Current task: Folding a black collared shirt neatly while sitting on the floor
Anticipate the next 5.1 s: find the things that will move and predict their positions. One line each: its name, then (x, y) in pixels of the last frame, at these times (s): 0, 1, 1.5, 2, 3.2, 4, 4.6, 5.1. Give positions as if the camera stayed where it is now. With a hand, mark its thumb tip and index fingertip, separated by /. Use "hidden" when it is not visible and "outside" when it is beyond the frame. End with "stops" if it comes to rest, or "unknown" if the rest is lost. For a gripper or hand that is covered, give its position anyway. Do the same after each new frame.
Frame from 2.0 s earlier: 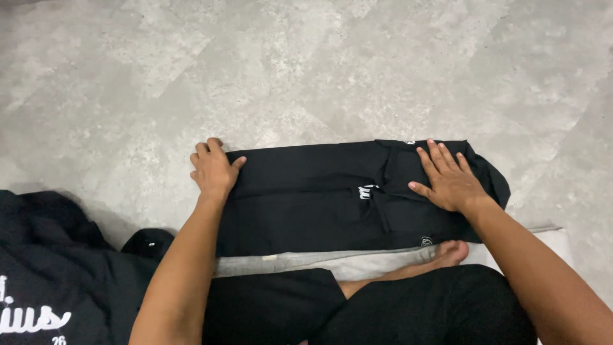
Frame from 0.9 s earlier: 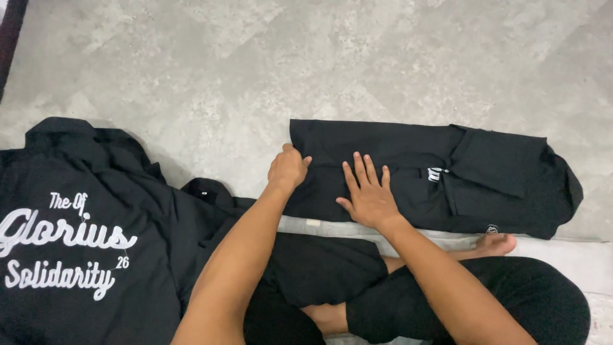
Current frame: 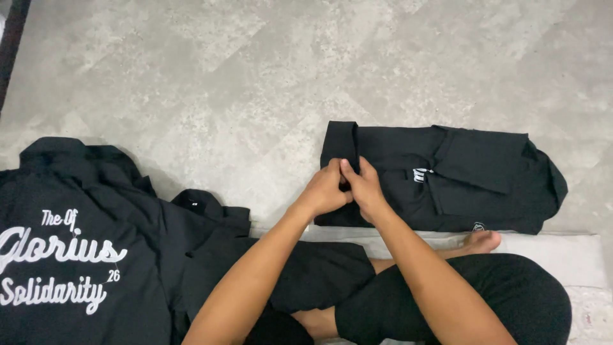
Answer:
left hand: (354, 193)/(345, 171) (338, 172)/(346, 148) (348, 184)/(350, 152) (354, 195)/(357, 150) (342, 165)/(343, 154) (344, 170)/(332, 166) stops
right hand: (348, 163)/(347, 158) (339, 175)/(347, 151) (374, 163)/(391, 136) (383, 145)/(402, 117) (378, 159)/(396, 139) (397, 176)/(398, 161) (396, 185)/(397, 162) (398, 172)/(402, 152)

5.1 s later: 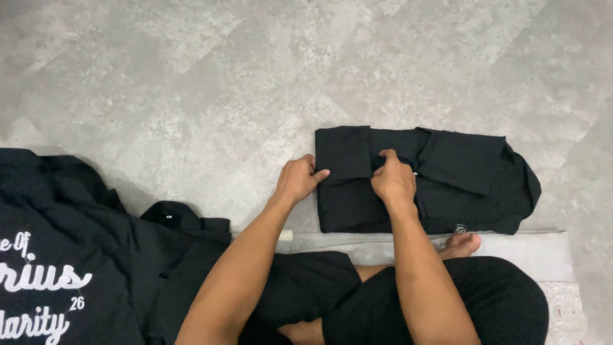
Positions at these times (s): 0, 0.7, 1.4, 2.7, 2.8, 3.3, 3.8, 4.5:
black collared shirt with chest patches: (424, 181) (425, 181) (408, 183) (330, 171) (340, 171) (332, 174) (337, 176) (342, 174)
left hand: (327, 175)/(315, 172) (331, 178)/(319, 165) (313, 180)/(305, 168) (277, 142)/(263, 150) (295, 152)/(270, 150) (296, 151)/(288, 153) (313, 170)/(290, 154) (326, 170)/(314, 136)
right hand: (381, 178)/(384, 157) (366, 174)/(381, 152) (313, 187)/(325, 159) (343, 156)/(342, 144) (361, 154)/(367, 145) (357, 164)/(364, 156) (371, 170)/(384, 154) (324, 185)/(335, 160)

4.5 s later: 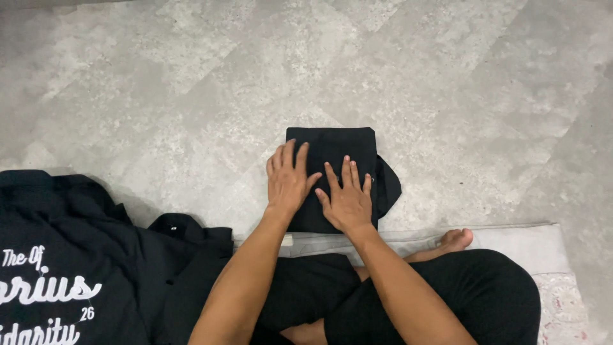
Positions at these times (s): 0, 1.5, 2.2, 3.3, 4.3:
left hand: (319, 175)/(305, 143) (289, 171)/(283, 166) (296, 177)/(276, 162) (346, 179)/(341, 149) (301, 185)/(302, 162)
right hand: (317, 189)/(327, 165) (362, 173)/(373, 165) (353, 176)/(376, 148) (307, 206)/(319, 172) (304, 208)/(320, 173)

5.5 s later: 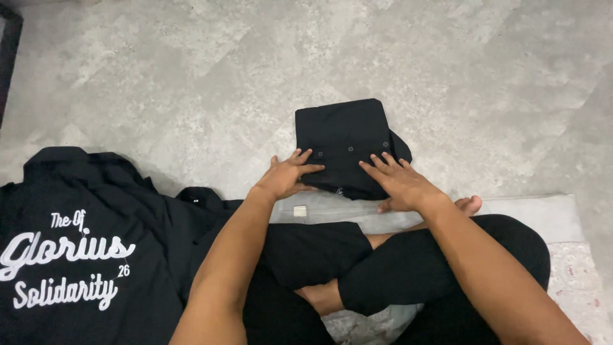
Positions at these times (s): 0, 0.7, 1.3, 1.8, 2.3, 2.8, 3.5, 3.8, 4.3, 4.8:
black collared shirt with chest patches: (348, 149) (344, 149) (337, 152) (349, 172) (349, 145) (353, 137) (354, 157) stops
left hand: (314, 190)/(324, 168) (305, 154)/(303, 163) (294, 140)/(294, 157) (285, 131)/(301, 159) (314, 168)/(290, 146) (317, 165)/(310, 168) (309, 157)/(300, 150) (306, 138)/(303, 133) (307, 136)/(303, 139) (308, 136)/(302, 146)
right hand: (381, 213)/(363, 166) (393, 204)/(390, 136) (375, 186)/(377, 171) (379, 173)/(381, 167) (382, 159)/(406, 151) (395, 147)/(419, 139) (398, 135)/(399, 134) (390, 130)/(394, 134) (396, 131)/(396, 135) (399, 130)/(399, 131)

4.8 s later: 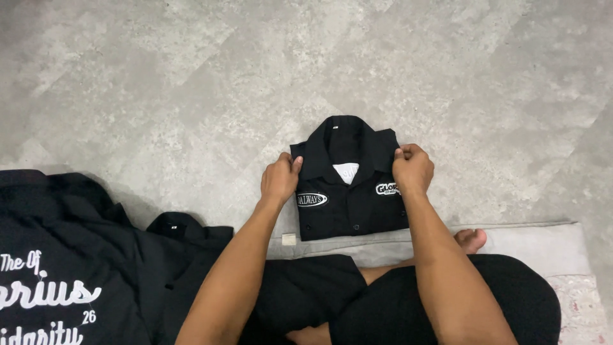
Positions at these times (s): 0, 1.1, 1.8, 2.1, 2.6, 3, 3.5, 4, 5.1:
black collared shirt with chest patches: (349, 182) (349, 180) (350, 180) (348, 180) (351, 179) (353, 186) (351, 181) (345, 187) outside
left hand: (299, 159)/(293, 168) (302, 164)/(308, 150) (329, 199)/(309, 142) (327, 208)/(302, 150) (296, 165)/(285, 163) (328, 183)/(319, 174) (325, 198)/(310, 160) (320, 195)/(302, 158) outside/(555, 297)
right hand: (399, 152)/(399, 152) (381, 145)/(392, 137) (383, 144)/(404, 125) (367, 152)/(389, 137) (402, 158)/(414, 153) (393, 169)/(401, 172) (389, 161)/(415, 162) (388, 177)/(388, 161) outside

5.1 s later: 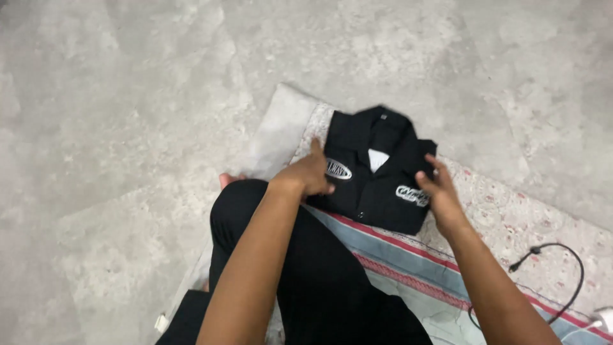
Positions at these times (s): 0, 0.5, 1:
left hand: (333, 197)/(312, 142) (318, 193)/(306, 158) (308, 182)/(307, 154)
right hand: (417, 169)/(428, 151) (402, 203)/(426, 176) (399, 205)/(418, 188)

